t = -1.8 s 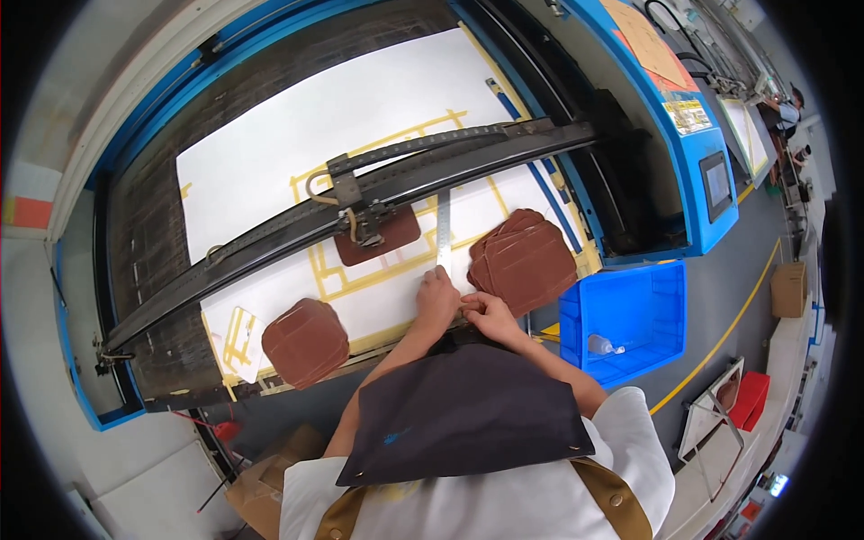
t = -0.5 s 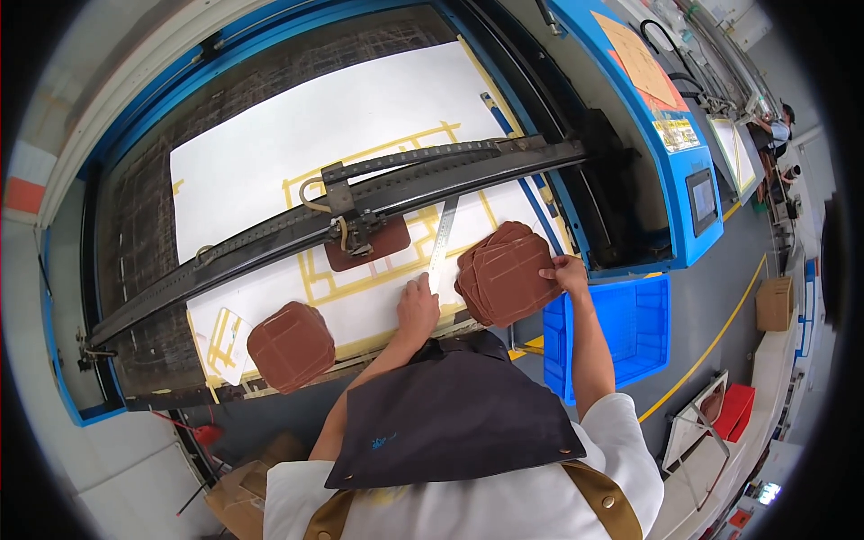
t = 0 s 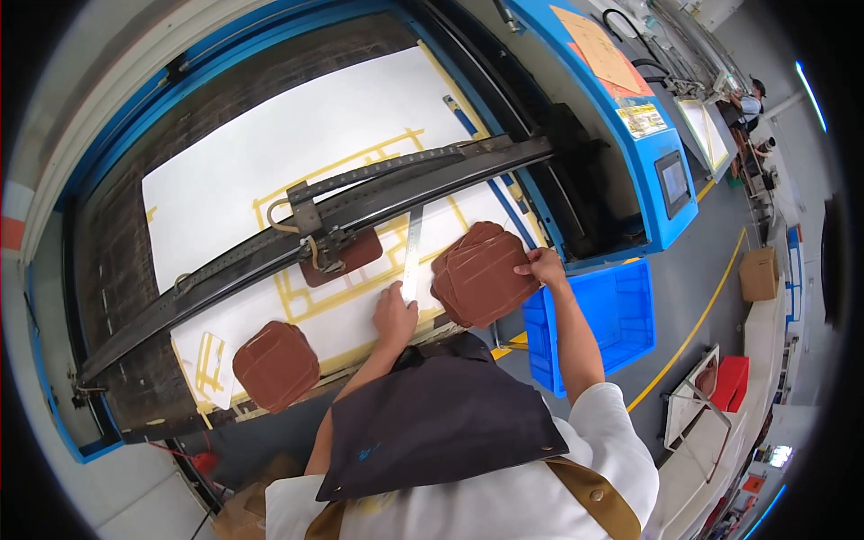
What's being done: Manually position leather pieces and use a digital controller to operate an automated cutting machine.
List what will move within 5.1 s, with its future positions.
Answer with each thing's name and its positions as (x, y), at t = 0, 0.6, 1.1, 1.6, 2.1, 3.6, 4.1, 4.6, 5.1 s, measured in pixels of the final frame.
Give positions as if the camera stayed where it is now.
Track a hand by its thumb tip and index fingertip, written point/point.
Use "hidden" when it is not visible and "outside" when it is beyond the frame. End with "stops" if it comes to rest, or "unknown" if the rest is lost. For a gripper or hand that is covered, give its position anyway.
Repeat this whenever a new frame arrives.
brown leather piece: (342, 258) (342, 258) (342, 258) (342, 258) (342, 258) (342, 258) (341, 248) (275, 367) (275, 366)
brown leather piece: (489, 277) (489, 278) (462, 293) (470, 280) (466, 279) (464, 279) (468, 278) (464, 280) (363, 292)
left hand: (413, 304)/(398, 284) (429, 311)/(415, 289) (423, 308)/(424, 303) (379, 319)/(378, 317) (371, 319)/(371, 318) (320, 278)/(302, 272) (327, 266)/(323, 263) (255, 396)/(242, 392) (321, 308)/(329, 287)
right hand: (516, 271)/(530, 260) (520, 265)/(523, 259) (493, 265)/(491, 264) (484, 264)/(485, 268) (487, 263)/(488, 265) (487, 263)/(488, 265) (490, 262)/(493, 265) (487, 261)/(488, 261) (394, 277)/(400, 273)

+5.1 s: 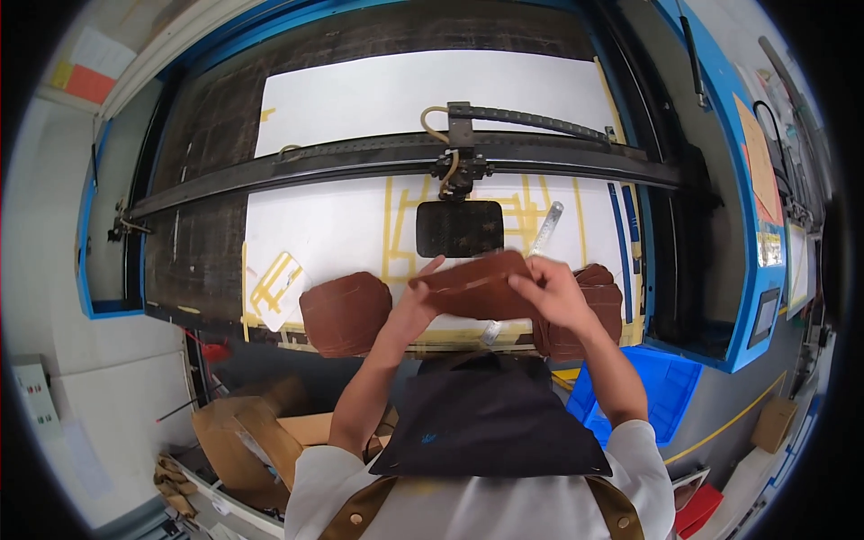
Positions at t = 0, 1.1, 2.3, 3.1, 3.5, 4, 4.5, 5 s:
steel ruler: (539, 243) (539, 243) (539, 243) (542, 263) (497, 260) (475, 258) stops
brown leather piece: (475, 286) (458, 230) stops
left hand: (424, 282)/(436, 262) (427, 242)/(416, 231) (454, 256)/(450, 231) (504, 312)/(504, 294) (481, 310)/(475, 296) (459, 309)/(450, 288) (455, 269)/(458, 257) (454, 261)/(460, 243)
right hand: (512, 286)/(519, 284) (492, 227)/(497, 225) (478, 244)/(482, 214) (516, 297)/(530, 281) (485, 280)/(496, 251) (465, 271)/(475, 239) (461, 271)/(476, 238) (469, 247)/(472, 217)

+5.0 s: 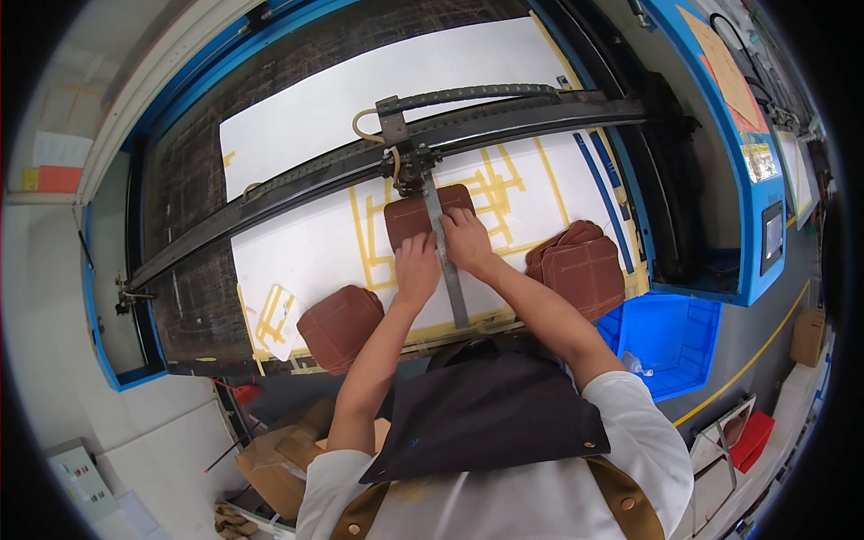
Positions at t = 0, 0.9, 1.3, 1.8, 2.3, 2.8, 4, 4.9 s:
steel ruler: (443, 247) (443, 248) (446, 245) (505, 245) stops
left hand: (433, 253)/(435, 234) (444, 287)/(443, 281) (444, 287)/(442, 280) (449, 303)/(452, 294) (445, 302)/(448, 294) (449, 301)/(452, 295) (445, 301)/(449, 294) (471, 312)/(469, 297)
right hand: (446, 236)/(441, 205) (462, 280)/(464, 270) (460, 285)/(462, 281) (533, 289)/(542, 264) (780, 250)/(777, 245) (769, 265)/(770, 257) (611, 277)/(621, 272) (584, 309)/(580, 292)

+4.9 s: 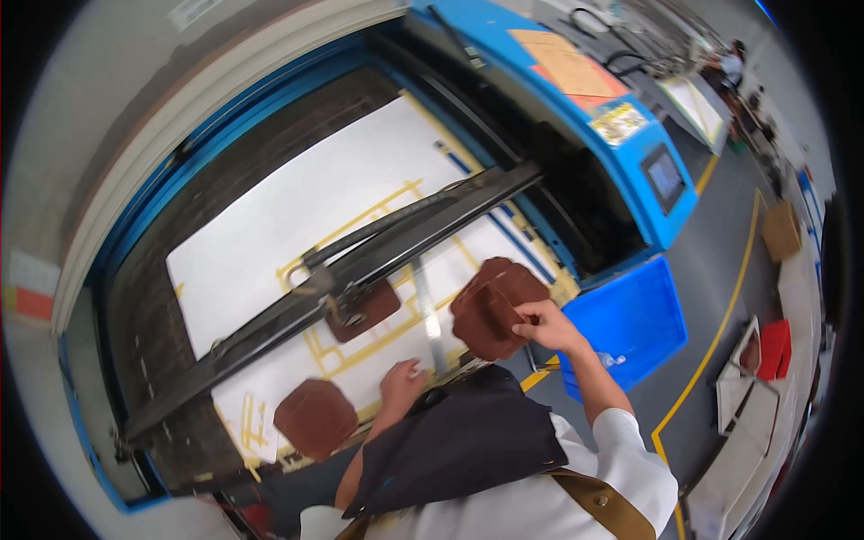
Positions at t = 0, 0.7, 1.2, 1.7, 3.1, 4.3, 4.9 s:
brown leather piece: (506, 305) (463, 338) (472, 328) stops
left hand: (423, 373)/(417, 361) (426, 349)/(431, 346) (403, 366)/(408, 375) (404, 367)/(409, 377) (404, 366)/(409, 376) (401, 367)/(408, 376) (348, 325)/(322, 322)
right hand: (515, 331)/(506, 319) (477, 310)/(470, 311) (480, 306)/(485, 306) stops

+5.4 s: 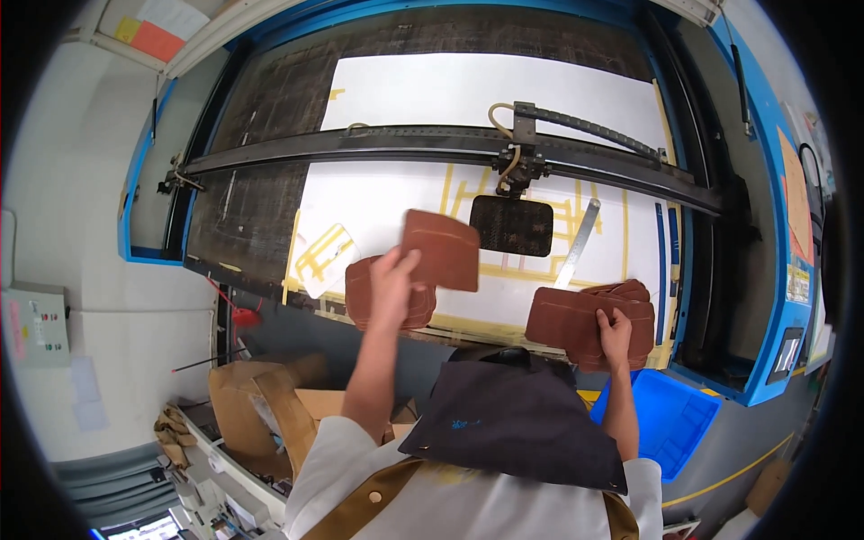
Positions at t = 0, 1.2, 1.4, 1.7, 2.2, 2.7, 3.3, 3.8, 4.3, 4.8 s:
steel ruler: (570, 263) (570, 263) (570, 263) (570, 263) (570, 263) (565, 269) (525, 245) (517, 244) stops
brown leather piece: (440, 251) (385, 290) stops
brown leather piece: (575, 320) (510, 245) (506, 234) stops
left hand: (416, 252)/(420, 243) (485, 234)/(484, 233) (478, 219)/(475, 221) (480, 213)/(474, 210) (475, 239)/(465, 213) (510, 258)/(515, 237) (516, 310)/(515, 286) (511, 308)/(515, 288) (510, 306)/(511, 288) (519, 256)/(522, 236)
right hand: (601, 311)/(603, 313) (541, 233)/(551, 245) (537, 222)/(546, 231) (542, 219)/(549, 223) (554, 243)/(564, 228) (566, 264)/(587, 249) (522, 243)/(527, 226) (516, 241)/(525, 214) (516, 242)/(520, 228) (542, 216)/(551, 214)

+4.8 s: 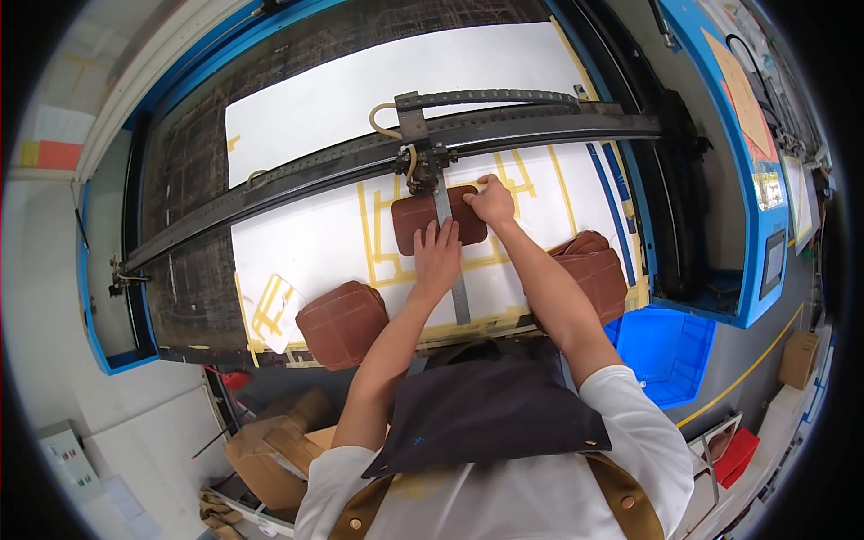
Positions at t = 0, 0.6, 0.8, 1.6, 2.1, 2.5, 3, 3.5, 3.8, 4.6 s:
steel ruler: (450, 243) (450, 243) (449, 242) (449, 245) (448, 245) (504, 245) (515, 259) stops
left hand: (458, 245)/(455, 224) (456, 247)/(452, 227) (457, 265)/(452, 245) (450, 293)/(446, 284) (455, 299)/(451, 282) (481, 304)/(483, 288) (471, 292)/(466, 295) (455, 292)/(446, 301) (458, 290)/(447, 300) (463, 297)/(451, 306)
right hand: (470, 196)/(479, 190) (472, 199)/(482, 196) (469, 219)/(476, 201) (468, 284)/(471, 271) (461, 280)/(464, 275) (530, 287)/(532, 276) (783, 273)/(780, 273) (777, 268)/(778, 268) (781, 271)/(783, 268) (615, 282)/(622, 274)

